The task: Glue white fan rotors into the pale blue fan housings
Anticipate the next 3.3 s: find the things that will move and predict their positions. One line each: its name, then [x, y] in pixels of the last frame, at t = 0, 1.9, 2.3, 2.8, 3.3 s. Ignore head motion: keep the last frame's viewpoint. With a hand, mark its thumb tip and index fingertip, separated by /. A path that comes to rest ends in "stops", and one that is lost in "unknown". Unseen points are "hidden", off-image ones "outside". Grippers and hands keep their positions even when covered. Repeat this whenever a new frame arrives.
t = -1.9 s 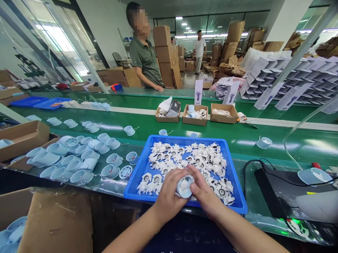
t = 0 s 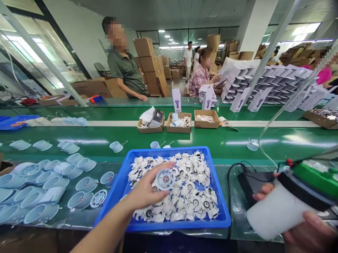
pale blue fan housing: [165, 179] [157, 190] [158, 188] [155, 195] [177, 216]
white fan rotor: hidden hidden hidden [198, 192] [197, 202]
left hand: [170, 187]/[173, 165] [160, 191]/[155, 180] [159, 192]/[155, 181] [158, 201]/[150, 186] [172, 227]/[173, 199]

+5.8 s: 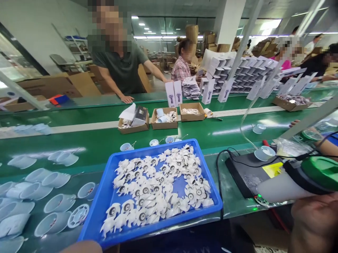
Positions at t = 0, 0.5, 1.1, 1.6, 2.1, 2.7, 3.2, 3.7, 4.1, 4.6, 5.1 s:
white glue bottle with green lid: [296, 183] [286, 191] [279, 197] [279, 190] [283, 185] [240, 159] [242, 159] [281, 177] stops
pale blue fan housing: [170, 140] [170, 140] [175, 138] [174, 156] [173, 200] [188, 230] [188, 226] [143, 195] [136, 195] [150, 215] [156, 218]

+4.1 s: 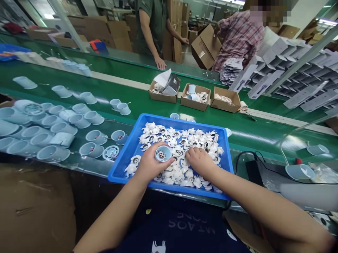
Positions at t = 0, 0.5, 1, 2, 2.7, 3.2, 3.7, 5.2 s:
white glue bottle with green lid: [314, 197] [314, 197] [314, 197] [314, 197] [314, 197] [314, 197] outside [331, 201]
pale blue fan housing: [163, 154] [176, 174] [183, 179] [181, 174] [175, 149] [187, 126] [196, 108] [196, 108]
pale blue fan housing: [175, 116] [175, 116] [175, 116] [175, 116] [175, 116] [175, 116] [198, 119] [176, 158]
white fan rotor: hidden [204, 170] [201, 175] [187, 172] [173, 152] hidden hidden hidden
left hand: [174, 158]/[167, 146] [180, 183]/[181, 163] [186, 191]/[191, 167] [186, 179]/[189, 165] [174, 160]/[178, 141] [196, 110]/[196, 105] [195, 130]/[197, 118] [180, 165]/[180, 151]
right hand: [191, 156]/[186, 157] [206, 167]/[197, 168] [205, 174]/[198, 173] [187, 179]/[183, 176] [223, 202]/[217, 200] [309, 206]/outside [326, 214]/[312, 190] unknown

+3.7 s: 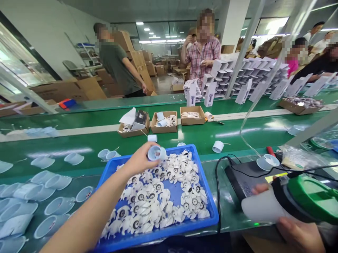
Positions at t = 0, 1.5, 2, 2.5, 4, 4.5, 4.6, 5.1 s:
white glue bottle with green lid: [288, 202] [255, 209] stops
pale blue fan housing: [156, 153] [152, 204] [134, 245] outside [151, 201] [155, 202] [157, 203] [158, 205]
left hand: [160, 161]/[160, 148] [151, 208]/[149, 191] unknown

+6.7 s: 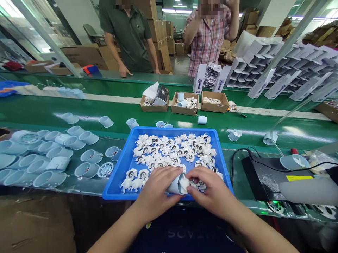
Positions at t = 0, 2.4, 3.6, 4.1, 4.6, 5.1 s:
white glue bottle with green lid: [312, 191] [244, 170] [291, 175] [325, 179] stops
pale blue fan housing: hidden [196, 199] [160, 165] [163, 166] [163, 166] [180, 189]
left hand: [181, 191]/[185, 172] [206, 220]/[206, 180] [172, 169]/[167, 157] [172, 167]/[167, 158] [174, 168]/[168, 159] [182, 198]/[184, 176]
right hand: [186, 188]/[184, 179] [332, 203]/[270, 176] [303, 187]/[285, 166] [202, 159]/[204, 158] [203, 161]/[204, 159] [217, 181]/[206, 178]

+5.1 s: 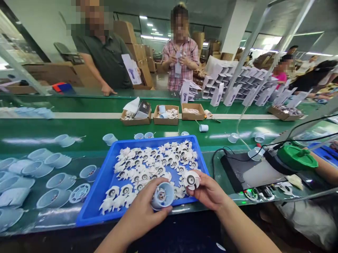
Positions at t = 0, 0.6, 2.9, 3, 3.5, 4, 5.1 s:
white glue bottle with green lid: [283, 163] [283, 163] [248, 165] [244, 165] [232, 171] [239, 161] [261, 157]
pale blue fan housing: [164, 195] [173, 195] hidden hidden hidden hidden hidden
pale blue fan housing: hidden hidden [162, 131] [155, 120] [185, 193] [196, 209] hidden
white fan rotor: [191, 180] [182, 189] hidden hidden hidden hidden hidden
left hand: [166, 204]/[166, 181] [177, 204]/[179, 181] [161, 129]/[159, 126] [157, 123]/[154, 120] [186, 204]/[191, 179] [206, 219]/[202, 204] unknown
right hand: [194, 178]/[187, 178] [184, 196]/[181, 185] [279, 181]/[297, 172] [259, 172]/[273, 163] [261, 172]/[233, 144] [231, 175]/[218, 150] [189, 154]/[190, 154]

